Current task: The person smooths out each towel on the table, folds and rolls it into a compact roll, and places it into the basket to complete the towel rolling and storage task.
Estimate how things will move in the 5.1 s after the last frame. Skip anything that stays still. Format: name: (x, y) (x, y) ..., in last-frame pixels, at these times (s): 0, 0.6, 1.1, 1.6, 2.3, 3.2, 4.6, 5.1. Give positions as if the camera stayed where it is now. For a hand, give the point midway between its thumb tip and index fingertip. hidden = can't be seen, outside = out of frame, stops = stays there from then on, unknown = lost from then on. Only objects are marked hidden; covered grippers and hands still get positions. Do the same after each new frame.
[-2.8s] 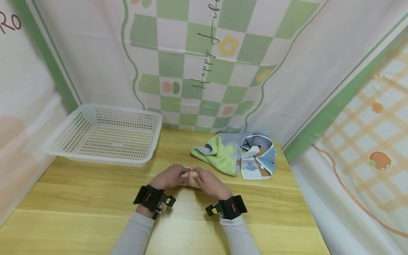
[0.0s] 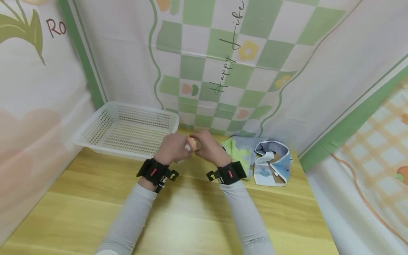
orange and pink lettered towel: (191, 145) (162, 123) (159, 124) (163, 135) (162, 139) stops
green and grey towel: (241, 153) (241, 153) (241, 153) (241, 153) (241, 153) (226, 151) (215, 158) (220, 164)
left hand: (192, 152) (161, 133) (160, 129) (167, 140) (199, 138) (214, 164) (212, 153) (203, 151)
right hand: (199, 145) (178, 128) (174, 136) (174, 136) (210, 147) (226, 162) (226, 162) (236, 166)

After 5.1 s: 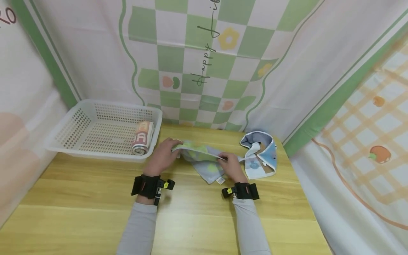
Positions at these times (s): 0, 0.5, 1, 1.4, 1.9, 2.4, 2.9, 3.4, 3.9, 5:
green and grey towel: (204, 160) (204, 156) (216, 139) (201, 165) (199, 178) (198, 177) (198, 179) (200, 181) stops
left hand: (188, 147) (181, 131) (180, 121) (185, 174) (183, 174) (180, 167) (179, 168) (178, 169) (178, 170) (180, 164)
right hand: (223, 160) (234, 153) (259, 133) (255, 167) (240, 191) (240, 165) (236, 176) (240, 174) (252, 153) (250, 160)

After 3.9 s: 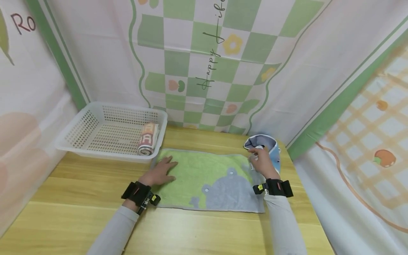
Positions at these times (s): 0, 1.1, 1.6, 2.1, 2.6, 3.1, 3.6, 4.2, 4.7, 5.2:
left hand: (182, 171) (184, 165) (180, 155) (175, 155) (181, 157) (178, 146) (178, 159) (168, 187) (169, 183) (183, 173)
right hand: (255, 155) (253, 162) (252, 165) (258, 171) (257, 167) (263, 161) (268, 173) (262, 202) (261, 195) (234, 187)

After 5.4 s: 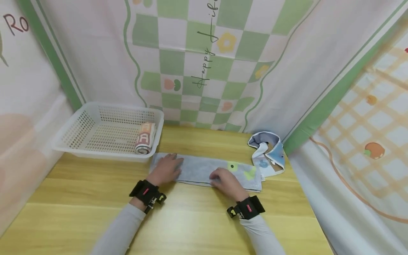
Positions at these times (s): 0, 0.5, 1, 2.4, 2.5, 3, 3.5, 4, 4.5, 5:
green and grey towel: (203, 171) (203, 172) (204, 173) (224, 175) (226, 174) (226, 174) (222, 174) (212, 173) (210, 170) (206, 169)
left hand: (187, 167) (188, 169) (188, 174) (188, 176) (192, 177) (205, 174) (219, 169) (221, 168) (210, 164) (198, 164)
right hand: (217, 182) (217, 185) (248, 179) (279, 166) (280, 166) (268, 155) (244, 153) (215, 165) (216, 166) (225, 167)

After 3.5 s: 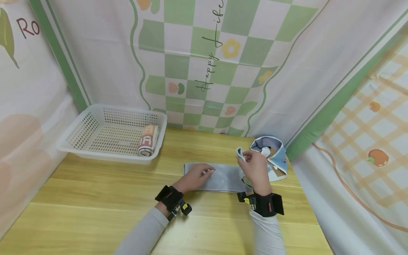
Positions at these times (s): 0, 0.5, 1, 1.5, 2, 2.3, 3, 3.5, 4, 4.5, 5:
green and grey towel: (224, 177) (214, 177) (212, 173) (208, 172) (200, 176) (202, 176) (202, 172) (200, 174) (198, 175) (200, 172) (200, 171)
left hand: (221, 172) (224, 172) (212, 167) (201, 167) (183, 170) (194, 175) (196, 171) (201, 177) (200, 170) (200, 187) (199, 193)
right hand: (247, 157) (218, 168) (218, 170) (227, 171) (225, 179) (222, 178) (220, 179) (217, 188) (209, 205) (204, 202) (207, 193)

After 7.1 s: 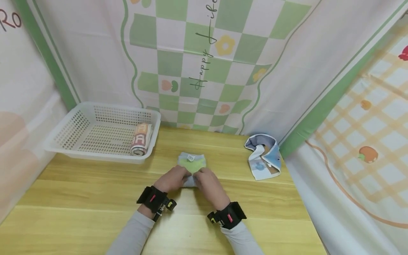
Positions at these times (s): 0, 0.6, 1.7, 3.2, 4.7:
green and grey towel: (191, 169) (194, 173) (194, 177) (190, 162) (127, 127)
left hand: (193, 182) (196, 182) (200, 177) (193, 169) (127, 132)
right hand: (201, 182) (201, 178) (204, 177) (193, 164) (153, 148)

